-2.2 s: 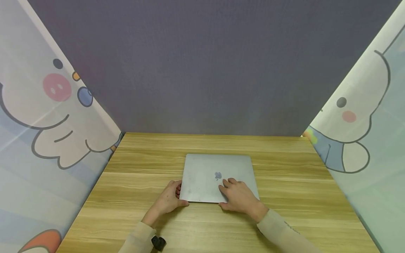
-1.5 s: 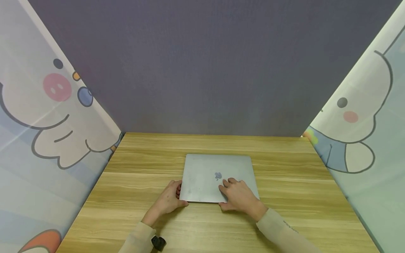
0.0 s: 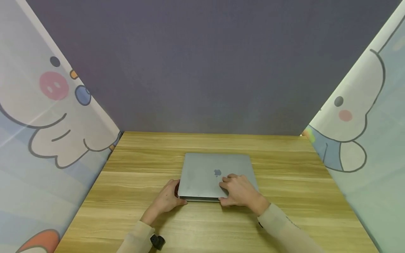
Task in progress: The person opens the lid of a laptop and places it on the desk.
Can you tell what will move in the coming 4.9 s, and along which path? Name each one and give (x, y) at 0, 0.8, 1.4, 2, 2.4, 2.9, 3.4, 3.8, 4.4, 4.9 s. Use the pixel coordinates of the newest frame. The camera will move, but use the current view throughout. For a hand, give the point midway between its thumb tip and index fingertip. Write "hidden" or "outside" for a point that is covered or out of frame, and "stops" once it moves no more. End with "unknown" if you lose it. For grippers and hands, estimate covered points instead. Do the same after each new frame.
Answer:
right hand: (221, 197) (221, 192) (221, 189) (221, 186) (221, 181) (221, 177) (221, 181) (222, 184) (222, 188) (223, 190)

